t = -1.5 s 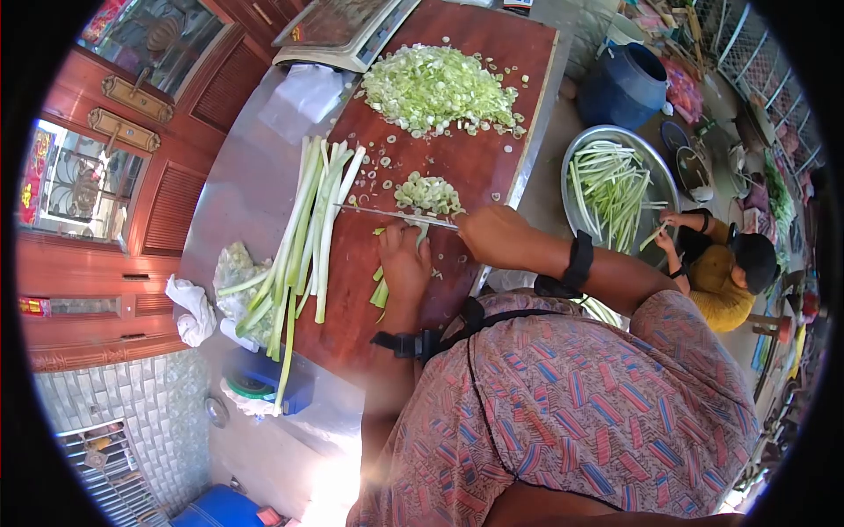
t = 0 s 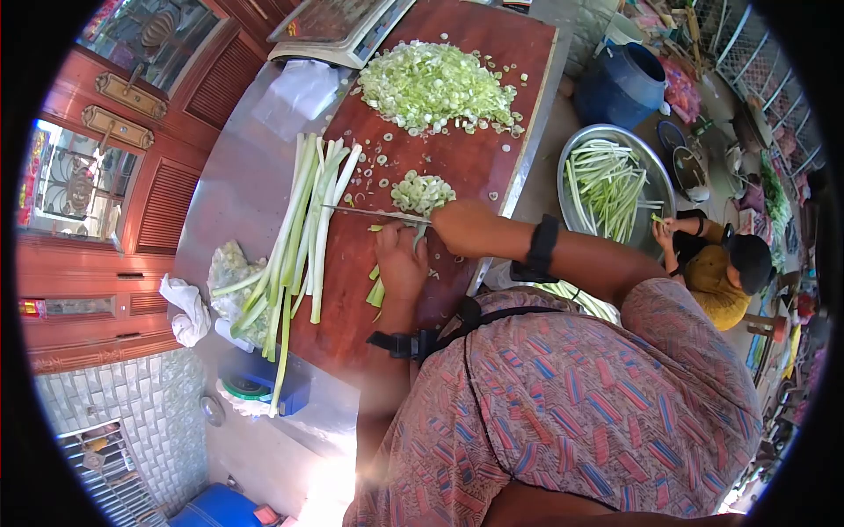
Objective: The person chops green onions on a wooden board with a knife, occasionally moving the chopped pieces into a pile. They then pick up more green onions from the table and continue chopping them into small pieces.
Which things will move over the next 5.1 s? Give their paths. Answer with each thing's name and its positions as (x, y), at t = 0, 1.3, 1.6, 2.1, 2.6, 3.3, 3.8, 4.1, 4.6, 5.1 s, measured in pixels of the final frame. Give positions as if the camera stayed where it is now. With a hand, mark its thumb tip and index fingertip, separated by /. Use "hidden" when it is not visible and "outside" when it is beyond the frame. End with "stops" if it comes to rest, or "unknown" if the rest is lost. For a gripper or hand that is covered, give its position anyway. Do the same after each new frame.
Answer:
kitchen knife: (390, 215) (399, 198) (412, 216) (395, 216) (399, 213) (413, 236) (402, 203) (417, 218) (388, 205) (412, 218)
right hand: (457, 242)/(455, 234) (437, 226)/(444, 224) (473, 240)/(475, 234) (457, 242)/(458, 237) (449, 234)/(456, 230) (486, 253)/(484, 248) (462, 233)/(461, 227) (488, 244)/(486, 237) (450, 227)/(451, 222) (484, 239)/(483, 235)

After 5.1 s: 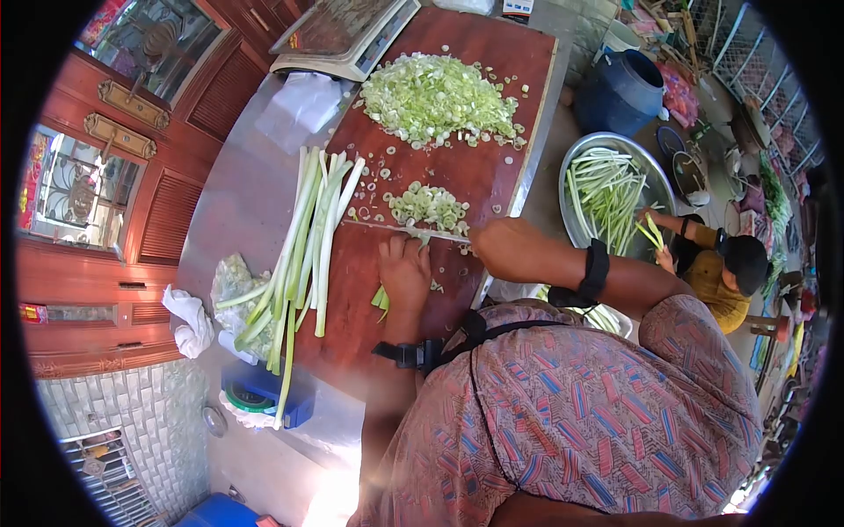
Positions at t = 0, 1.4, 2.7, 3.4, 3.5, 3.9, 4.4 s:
kitchen knife: (417, 232) (388, 221) (406, 214) (398, 229) (390, 227) (414, 232) (428, 243)
right hand: (488, 252)/(487, 248) (449, 248)/(448, 241) (452, 238)/(459, 236) (463, 254)/(462, 248) (449, 250)/(452, 244) (461, 250)/(467, 243) (490, 266)/(496, 256)

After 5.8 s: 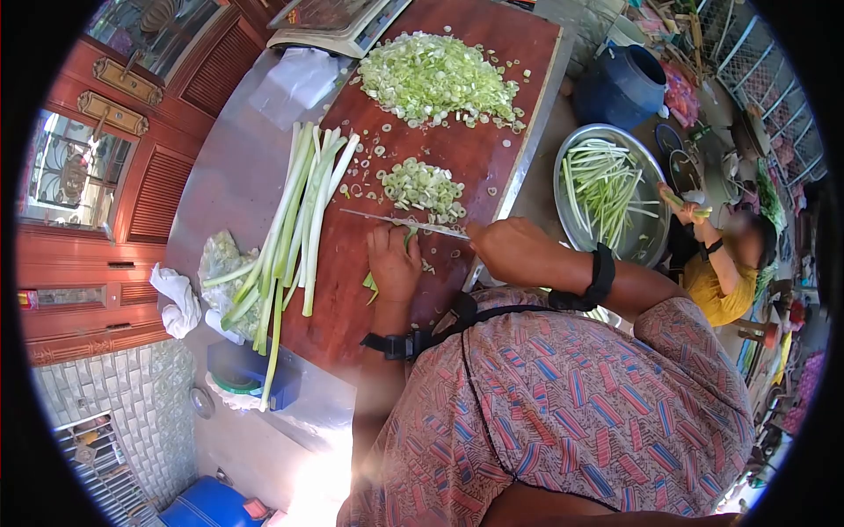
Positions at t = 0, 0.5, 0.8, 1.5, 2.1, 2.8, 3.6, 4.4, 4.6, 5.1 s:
kitchen knife: (415, 224) (389, 206) (406, 203) (395, 218) (408, 221) (390, 195) (399, 223) (410, 229) (409, 232) (387, 199)
right hand: (482, 250)/(483, 239) (447, 232)/(443, 221) (462, 232)/(467, 223) (452, 238)/(451, 228) (479, 246)/(476, 237) (444, 222)/(441, 210) (468, 246)/(459, 233) (479, 252)/(479, 242) (485, 252)/(478, 241) (441, 226)/(441, 218)

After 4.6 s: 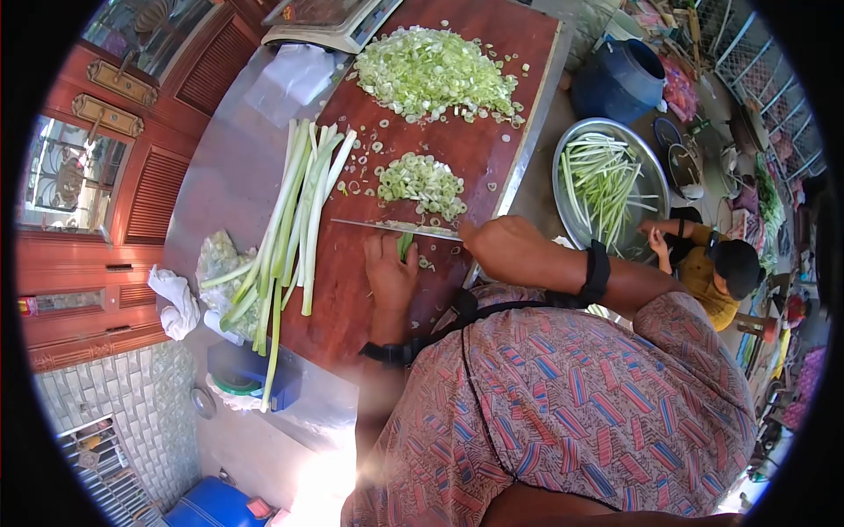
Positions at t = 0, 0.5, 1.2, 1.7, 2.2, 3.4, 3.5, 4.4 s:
kitchen knife: (409, 229) (386, 195) (399, 220) (391, 197) (409, 228) (405, 228) (394, 226) (406, 227)
right hand: (486, 249)/(479, 237) (441, 223)/(441, 214) (466, 238)/(461, 229) (454, 226)/(454, 217) (485, 249)/(476, 236) (473, 248)/(470, 239) (454, 241)/(453, 231) (477, 247)/(475, 239)

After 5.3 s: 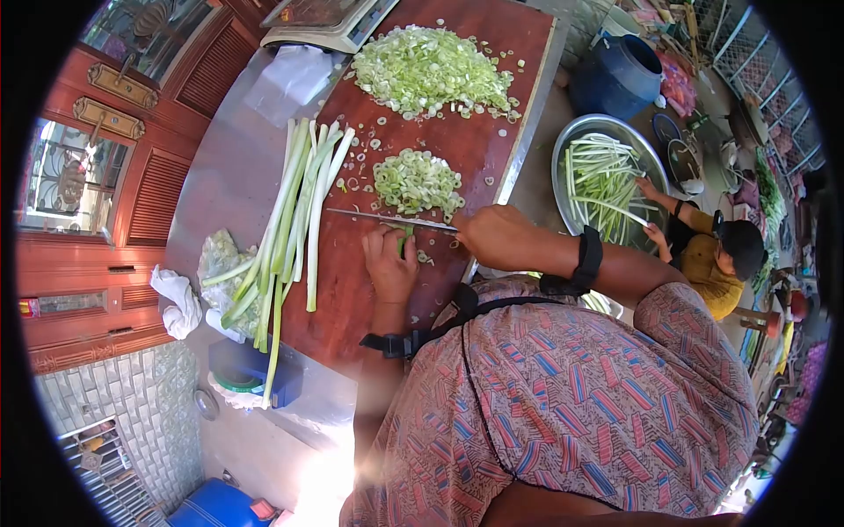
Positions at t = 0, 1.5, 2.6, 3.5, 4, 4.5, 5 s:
kitchen knife: (404, 220) (371, 215) (404, 223) (455, 210) (420, 171) (425, 126) (451, 147)
small pile of chopped green onion: (417, 182) (417, 182) (417, 182) (424, 169) (423, 124) (423, 100) (425, 116)
right hand: (468, 242)/(466, 233) (432, 239)/(430, 229) (471, 244)/(468, 236) (511, 218)/(517, 214) (469, 186)/(477, 184) (467, 139)/(475, 138) (502, 150)/(505, 143)

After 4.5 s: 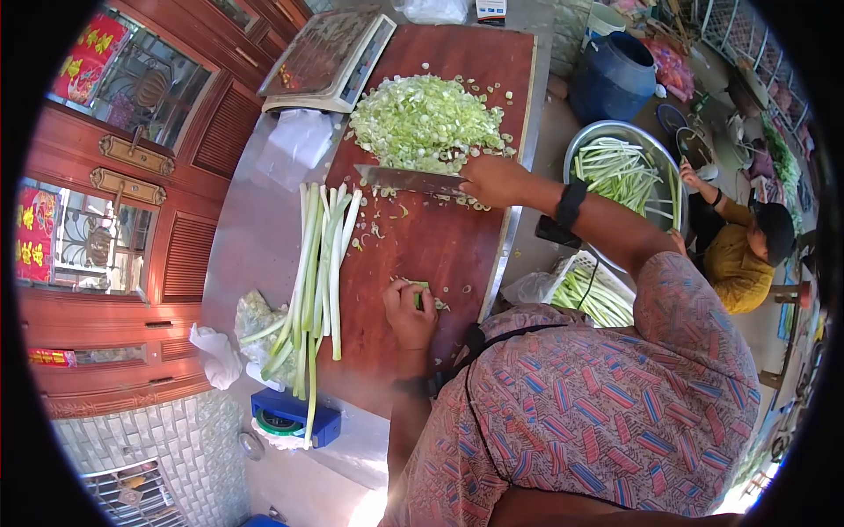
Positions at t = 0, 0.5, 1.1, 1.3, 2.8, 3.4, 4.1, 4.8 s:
kitchen knife: (422, 182) (449, 199) (432, 232) (433, 256) (423, 269) (410, 249) (413, 267) (426, 265)
short bunch of green onion stalks: (418, 295) (418, 295) (422, 276) (425, 270) (424, 279) stops
left hand: (424, 291)/(420, 289) (425, 292)/(420, 290) (430, 277)/(425, 272) stops
right hand: (463, 188)/(471, 184) (497, 194)/(500, 185) (478, 243)/(484, 237) (478, 265)/(481, 255) (487, 281)/(485, 269) (471, 270)/(467, 258) (471, 276)/(471, 270) (494, 277)/(490, 269)

